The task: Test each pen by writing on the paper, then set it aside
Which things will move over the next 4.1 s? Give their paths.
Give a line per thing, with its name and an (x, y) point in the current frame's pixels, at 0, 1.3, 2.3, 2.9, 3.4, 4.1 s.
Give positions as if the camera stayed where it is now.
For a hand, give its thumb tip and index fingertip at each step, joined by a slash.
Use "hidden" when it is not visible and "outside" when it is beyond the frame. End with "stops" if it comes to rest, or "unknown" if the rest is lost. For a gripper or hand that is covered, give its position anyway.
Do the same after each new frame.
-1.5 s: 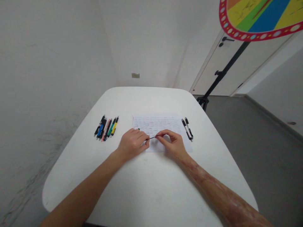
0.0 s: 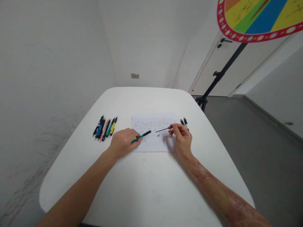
right hand: (173, 125)/(170, 127) (171, 127)/(169, 129) (160, 133)/(158, 134) (158, 135)/(158, 136) (157, 135)/(157, 137) (160, 133)/(160, 136)

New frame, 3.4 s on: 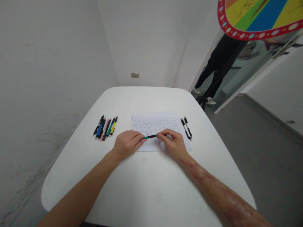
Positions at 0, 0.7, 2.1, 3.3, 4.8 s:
right hand: (158, 135)/(157, 136) (161, 133)/(160, 136) (162, 133)/(159, 132) (158, 135)/(157, 135) (158, 134)/(165, 144)

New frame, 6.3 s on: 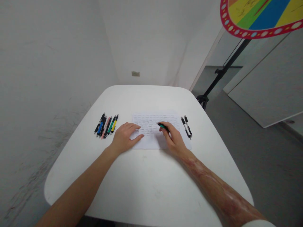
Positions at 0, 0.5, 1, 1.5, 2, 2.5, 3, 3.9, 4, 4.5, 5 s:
green pen with black grip: (163, 127) (175, 120) (174, 123) (173, 123) (173, 123) (173, 122) (163, 128) (164, 134) stops
left hand: (143, 135)/(141, 130) (143, 142)/(142, 127) stops
right hand: (162, 129)/(158, 125) (185, 107)/(181, 122) (183, 112)/(179, 125) (182, 113)/(179, 125) (182, 111)/(178, 125) (181, 110)/(178, 123) (159, 120)/(155, 127) (155, 133)/(157, 136) stops

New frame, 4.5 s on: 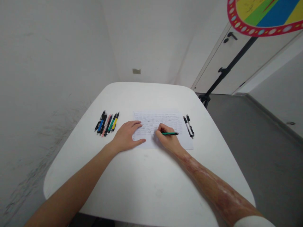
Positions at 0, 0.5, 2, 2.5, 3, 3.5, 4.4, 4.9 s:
green pen with black grip: (167, 134) (168, 133) (169, 134) (169, 130) (181, 127) (195, 125) (194, 125) (194, 128)
left hand: (144, 140)/(143, 126) (144, 140)/(143, 126) (144, 140)/(143, 126) (144, 140)/(143, 126) (144, 140)/(143, 126) (144, 140)/(143, 126) (122, 122)/(118, 121) (117, 123)/(115, 124)
right hand: (157, 132)/(160, 135) (158, 132)/(161, 135) (159, 132)/(162, 135) (158, 126)/(159, 129) (180, 135)/(177, 119) (194, 128)/(189, 117) (192, 125)/(191, 120) (196, 124)/(196, 119)

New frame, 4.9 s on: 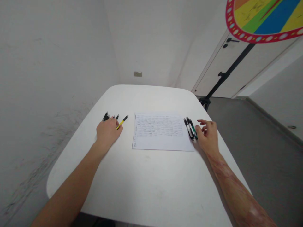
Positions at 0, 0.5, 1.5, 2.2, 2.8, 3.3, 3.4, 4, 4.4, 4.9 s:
yellow pen with black grip: (121, 124) (148, 135) (148, 135) (148, 137) (148, 139) (147, 140) (146, 141) (143, 135) (143, 135) (145, 138)
small silver pen tip cone: hidden (160, 133) (160, 136) (159, 138) (158, 138) (157, 139) (158, 139) (163, 134) stops
left hand: (119, 125)/(117, 126) (145, 137)/(142, 137) (146, 137)/(145, 135) (148, 139)/(147, 138) (149, 141)/(147, 139) (148, 141)/(145, 141) (148, 142)/(146, 140) (145, 137)/(144, 135) (146, 137)/(144, 136) (148, 141)/(145, 139)
right hand: (197, 126)/(197, 122) (162, 133)/(161, 137) (159, 136)/(159, 140) (157, 139)/(156, 139) (157, 140)/(154, 138) (157, 140)/(154, 138) (157, 140)/(154, 138) (164, 134)/(163, 133) (162, 137)/(160, 136) (159, 139)/(158, 139)

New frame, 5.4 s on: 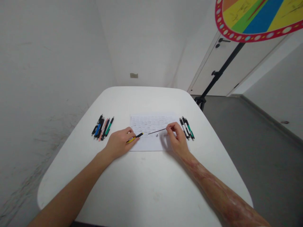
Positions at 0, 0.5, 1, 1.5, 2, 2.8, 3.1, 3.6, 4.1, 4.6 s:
yellow pen with black grip: (135, 138) (129, 144) stops
thin dark ink refill: (158, 131) (154, 135) (150, 136) (142, 138) (142, 138) (142, 138) (142, 138) (142, 138) (145, 135) (142, 135)
small metal pen spring: hidden hidden hidden (150, 137) (153, 140) (153, 140) hidden hidden hidden (159, 133)
left hand: (138, 138)/(135, 139) (137, 135)/(128, 143) (141, 141)/(139, 142) (138, 144)/(136, 148) (134, 137)/(132, 136) (128, 132)/(129, 131) (128, 131)/(129, 130) (140, 137)/(137, 138) (143, 138)/(141, 137) (138, 137)/(138, 137)
right hand: (168, 128)/(167, 130) (163, 129)/(163, 132) (159, 131)/(159, 132) (153, 139)/(154, 142) (159, 135)/(158, 137) (166, 129)/(163, 128) (164, 137)/(162, 134) (167, 140)/(168, 138) (167, 140)/(170, 142) (160, 133)/(159, 133)

